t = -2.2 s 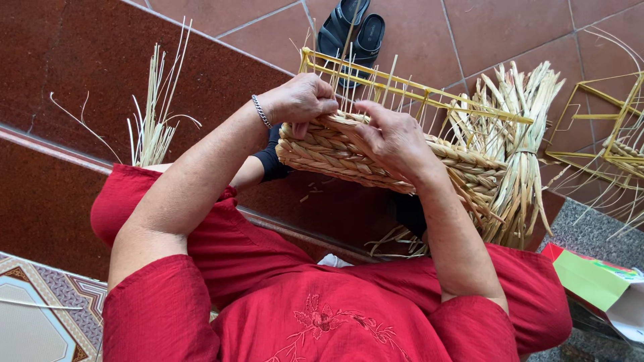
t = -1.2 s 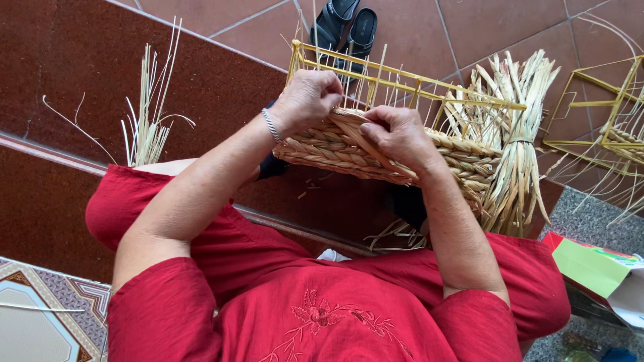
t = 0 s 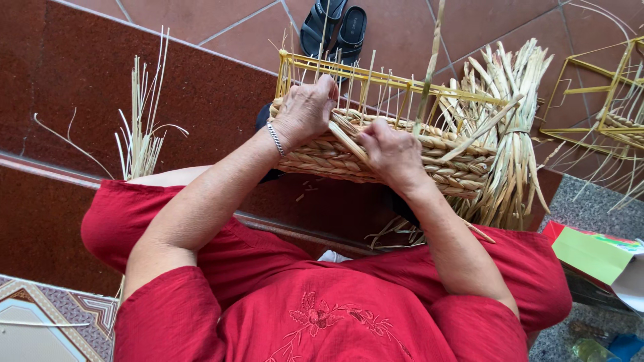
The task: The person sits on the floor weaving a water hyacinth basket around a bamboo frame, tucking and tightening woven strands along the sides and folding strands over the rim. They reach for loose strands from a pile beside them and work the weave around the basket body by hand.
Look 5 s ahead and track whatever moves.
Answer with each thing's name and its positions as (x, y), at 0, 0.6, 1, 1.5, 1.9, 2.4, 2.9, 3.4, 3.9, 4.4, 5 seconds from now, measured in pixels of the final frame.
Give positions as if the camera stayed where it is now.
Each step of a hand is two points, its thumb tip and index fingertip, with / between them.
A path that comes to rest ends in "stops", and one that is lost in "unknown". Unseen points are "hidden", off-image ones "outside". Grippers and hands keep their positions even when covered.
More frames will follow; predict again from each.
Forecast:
left hand: (332, 100)/(331, 87) (339, 102)/(343, 104) (340, 139)/(347, 118) (343, 119)/(343, 111) (343, 102)/(339, 99) (344, 117)/(336, 111) (345, 110)/(345, 85) (348, 114)/(359, 109) (363, 128)/(361, 116) (350, 125)/(349, 120) (354, 108)/(361, 98)
right hand: (361, 133)/(371, 135) (379, 164)/(390, 153) (370, 129)/(382, 126) (376, 115)/(383, 115) (362, 122)/(380, 122) (362, 121)/(384, 126) (377, 147)/(394, 137) (388, 146)/(392, 141) (398, 116)/(396, 112) (362, 120)/(379, 112) (386, 160)/(395, 142)

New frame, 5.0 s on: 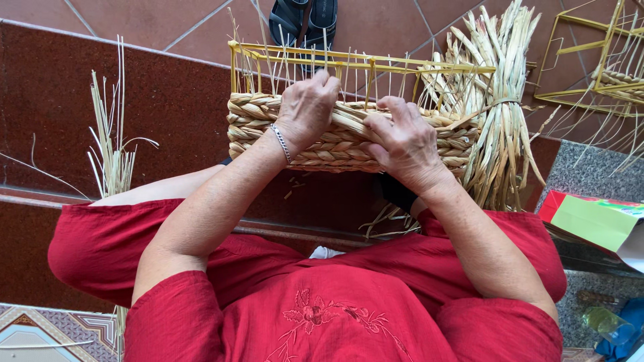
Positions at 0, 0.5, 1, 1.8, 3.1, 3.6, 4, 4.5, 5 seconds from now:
left hand: (328, 92)/(333, 81) (344, 127)/(349, 110) (346, 102)/(344, 93) (344, 92)/(349, 85) (355, 84)/(347, 72) (356, 99)/(356, 99) (233, 74)/(227, 67) (231, 73)/(239, 86) (229, 86)/(236, 95)
right hand: (364, 144)/(371, 123) (365, 90)/(380, 92) (364, 105)/(378, 104) (380, 142)/(384, 127) (380, 98)/(382, 103) (367, 82)/(355, 67) (393, 95)/(383, 79) (413, 98)/(403, 106) (443, 125)/(431, 131)

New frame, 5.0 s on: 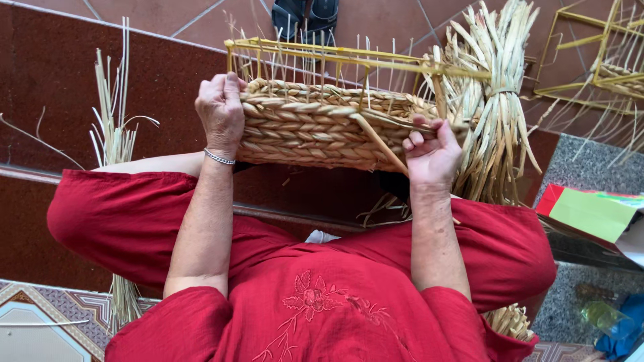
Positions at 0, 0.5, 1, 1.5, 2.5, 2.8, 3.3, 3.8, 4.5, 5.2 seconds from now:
woven water hyacinth basket with yellow frame: (344, 113) (344, 115) (338, 117) (343, 120) (341, 113) (342, 115) (339, 117) (338, 117) (336, 116) (333, 119)
left hand: (231, 72)/(239, 82) (341, 92)/(341, 88) (367, 104)/(362, 103) (370, 129)/(360, 118) (342, 59)/(342, 26) (252, 63)/(256, 53) (370, 100)/(375, 97) (365, 109)/(383, 103) (375, 124)/(377, 113) (375, 109)/(380, 98)
right hand: (441, 114)/(429, 120) (469, 143)/(456, 141) (392, 180)/(399, 169) (424, 83)/(424, 82) (438, 132)/(449, 118) (473, 126)/(485, 119) (392, 150)/(401, 140) (406, 125)/(408, 125) (389, 114)/(397, 115) (485, 133)/(484, 131)

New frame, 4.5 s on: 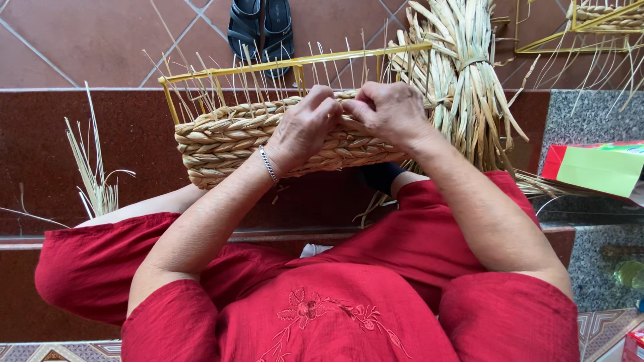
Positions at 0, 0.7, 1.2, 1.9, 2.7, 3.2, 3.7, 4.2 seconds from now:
woven water hyacinth basket with yellow frame: (297, 121) (293, 125) (289, 129) (302, 138) (292, 129) (297, 121) stops
dried water hyacinth strand: hidden hidden hidden hidden (532, 294) (487, 140) (442, 131) (447, 138)
left hand: (337, 120)/(334, 109) (334, 105)/(336, 92) (329, 119)/(329, 110) (311, 120)/(309, 113) (302, 114)/(301, 108) (327, 119)/(324, 116) (335, 130)/(333, 129) (340, 102)/(346, 82)
right hand: (351, 107)/(361, 105) (462, 102)/(460, 101) (439, 135)/(438, 132) (534, 307)/(537, 304) (544, 278)/(540, 272) (391, 106)/(397, 108) (341, 121)/(362, 117) (371, 149)/(377, 124)

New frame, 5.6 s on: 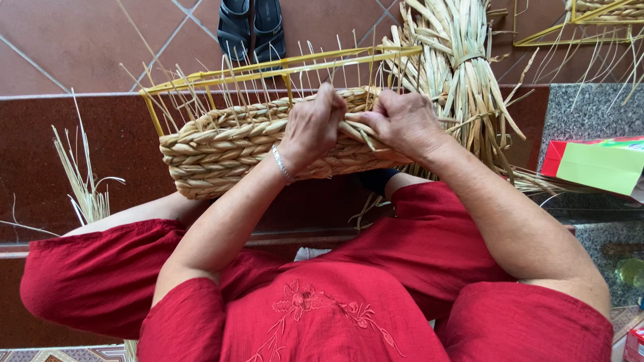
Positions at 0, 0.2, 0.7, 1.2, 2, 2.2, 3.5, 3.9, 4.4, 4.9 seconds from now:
woven water hyacinth basket with yellow frame: (284, 126) (285, 125) (303, 149) (305, 140) (289, 128) (285, 126) (279, 126) stops
dried water hyacinth strand: (423, 133) (404, 139) (373, 165) (374, 159) (390, 156) hidden hidden hidden hidden hidden
dried water hyacinth strand: hidden hidden hidden (512, 310) (444, 124) (447, 133) (435, 138) hidden hidden hidden
left hand: (343, 106)/(338, 104) (341, 99)/(341, 89) (309, 123)/(310, 111) (308, 119)/(309, 109) (329, 125)/(329, 123) (334, 138)/(334, 133) (350, 119)/(365, 106) (368, 141)/(357, 126) (358, 137)/(358, 126) (361, 104)/(359, 93)
right hand: (360, 119)/(382, 117) (405, 121)/(412, 119) (529, 302)/(532, 299) (496, 301)/(500, 303) (406, 113)/(404, 113) (354, 121)/(362, 122) (388, 137)/(387, 119) (390, 107)/(384, 105) (369, 114)/(387, 105) (403, 123)/(410, 118)

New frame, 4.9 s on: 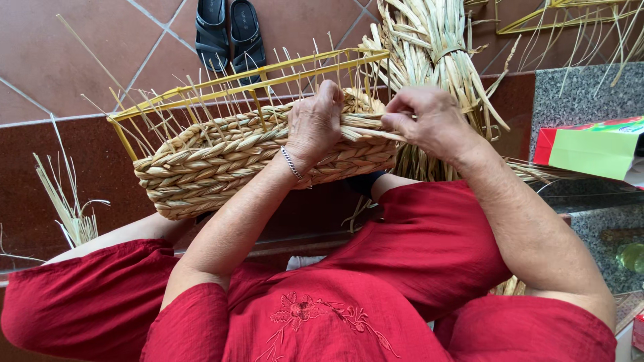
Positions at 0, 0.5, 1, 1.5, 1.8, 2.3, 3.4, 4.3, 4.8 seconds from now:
left hand: (339, 103)/(335, 92) (338, 100)/(339, 99) (339, 128)/(359, 108) (363, 118)/(358, 106) (356, 131)/(357, 123) (351, 103)/(344, 104) (352, 110)/(366, 99) (371, 118)/(370, 99) (360, 119)/(359, 115)
right hand: (382, 119)/(389, 113) (389, 135)/(387, 128) (379, 122)/(380, 110) (379, 98)/(380, 96) (362, 110)/(386, 101) (373, 121)/(392, 132) (392, 126)/(388, 120) (383, 105)/(384, 106) (372, 110)/(390, 104)

